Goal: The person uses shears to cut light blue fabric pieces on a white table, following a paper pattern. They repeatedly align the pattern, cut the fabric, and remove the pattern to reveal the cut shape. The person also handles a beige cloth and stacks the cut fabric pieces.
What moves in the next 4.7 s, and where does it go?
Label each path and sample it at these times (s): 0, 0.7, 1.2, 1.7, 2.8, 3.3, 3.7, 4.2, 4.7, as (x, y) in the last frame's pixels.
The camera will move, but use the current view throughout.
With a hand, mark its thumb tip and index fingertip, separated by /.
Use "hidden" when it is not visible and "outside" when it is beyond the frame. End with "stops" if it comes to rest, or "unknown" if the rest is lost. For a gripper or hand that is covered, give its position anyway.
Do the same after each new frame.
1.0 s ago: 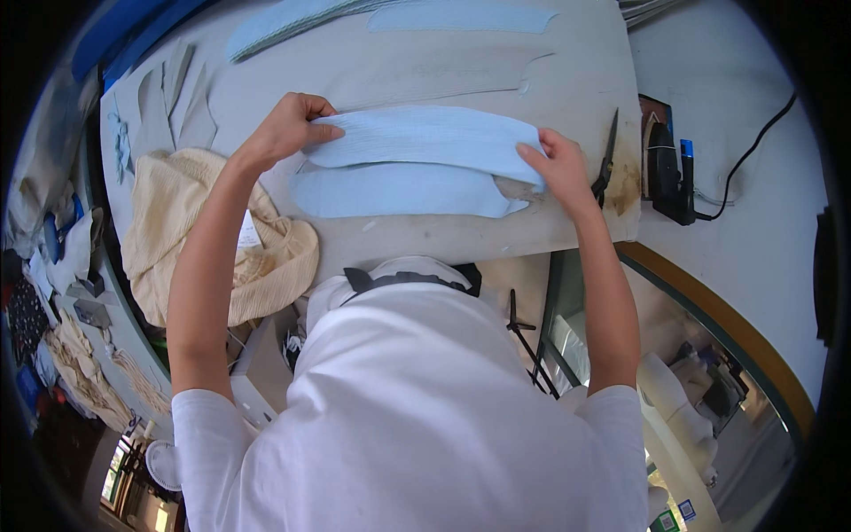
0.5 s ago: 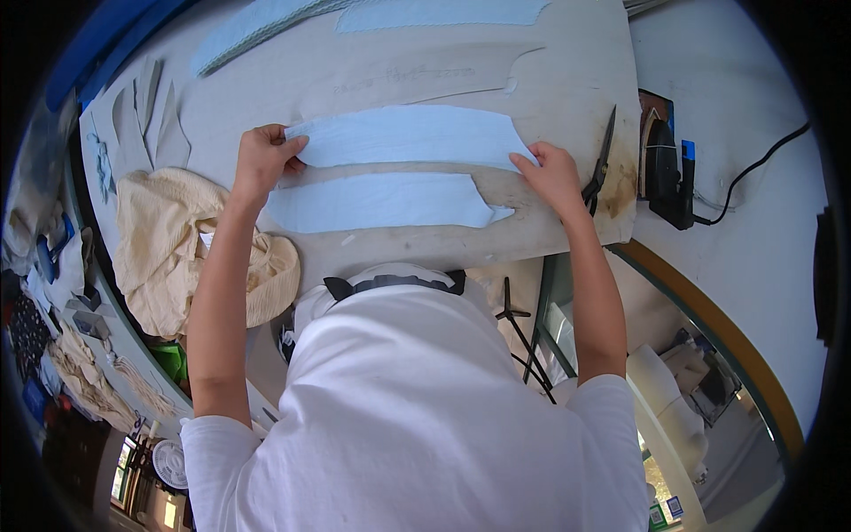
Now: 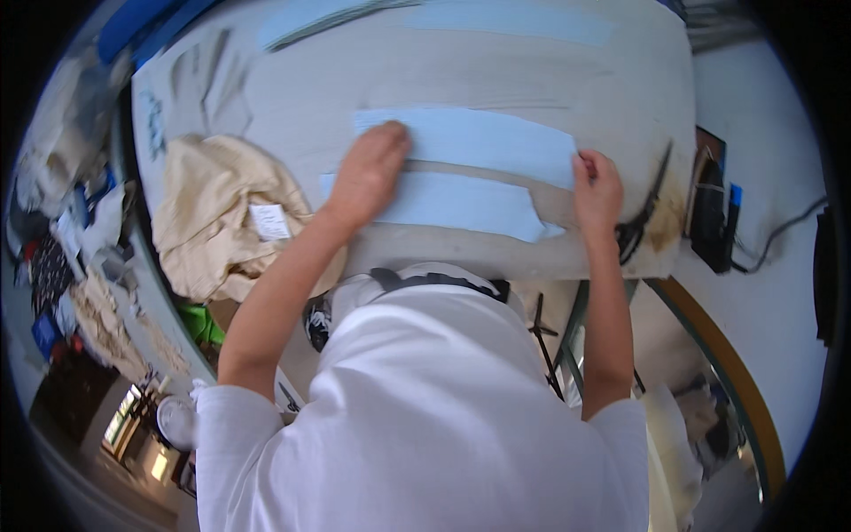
light blue cut fabric piece: (468, 138) (467, 137) (492, 141) (509, 141) (471, 135) (498, 135) stops
light blue cut fabric piece: (439, 201) (439, 201) (439, 201) (439, 201) (439, 201) (427, 189) (457, 187) (487, 181) (476, 181)
left hand: (385, 159)/(400, 136) (369, 155)/(385, 132) (403, 130)/(399, 130) (449, 155)/(463, 117) (557, 182)/(579, 160) (336, 190)/(308, 180) (367, 185)/(354, 187) (392, 164)/(388, 170) (381, 166)/(378, 173)
right hand: (575, 160)/(583, 155) (560, 178)/(555, 161) (593, 156)/(583, 139) (612, 166)/(613, 164) (591, 154)/(586, 148) (516, 208)/(535, 205) (543, 213)/(557, 211) (567, 209)/(578, 209) (565, 202)/(578, 195)

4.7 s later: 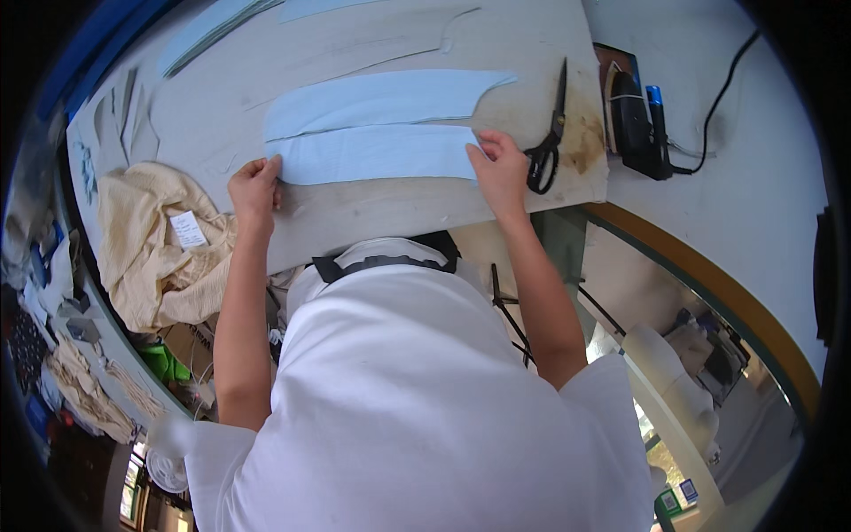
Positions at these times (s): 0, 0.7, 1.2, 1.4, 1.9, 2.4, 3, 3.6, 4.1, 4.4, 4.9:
light blue cut fabric piece: (375, 152) (381, 149) (384, 146) (383, 144) (379, 149) (382, 150) (390, 157) (382, 101) (384, 100) (386, 98) (390, 94)
left hand: (277, 156)/(277, 165) (283, 152)/(285, 164) (282, 148)/(285, 162) (281, 147)/(281, 159) (294, 182)/(291, 159) (291, 184)/(297, 154) (271, 167)/(277, 149) (276, 118)/(279, 125) (277, 119)/(276, 133) (276, 119)/(269, 136) (280, 114)/(275, 126)
right hand: (467, 148)/(481, 139) (476, 140)/(491, 126) (475, 138)/(490, 123) (475, 139)/(490, 124) (474, 151)/(486, 129) (480, 158)/(475, 147) (504, 128)/(489, 133) (480, 91)/(483, 102) (469, 97)/(484, 110) (475, 97)/(485, 110) (478, 93)/(491, 105)

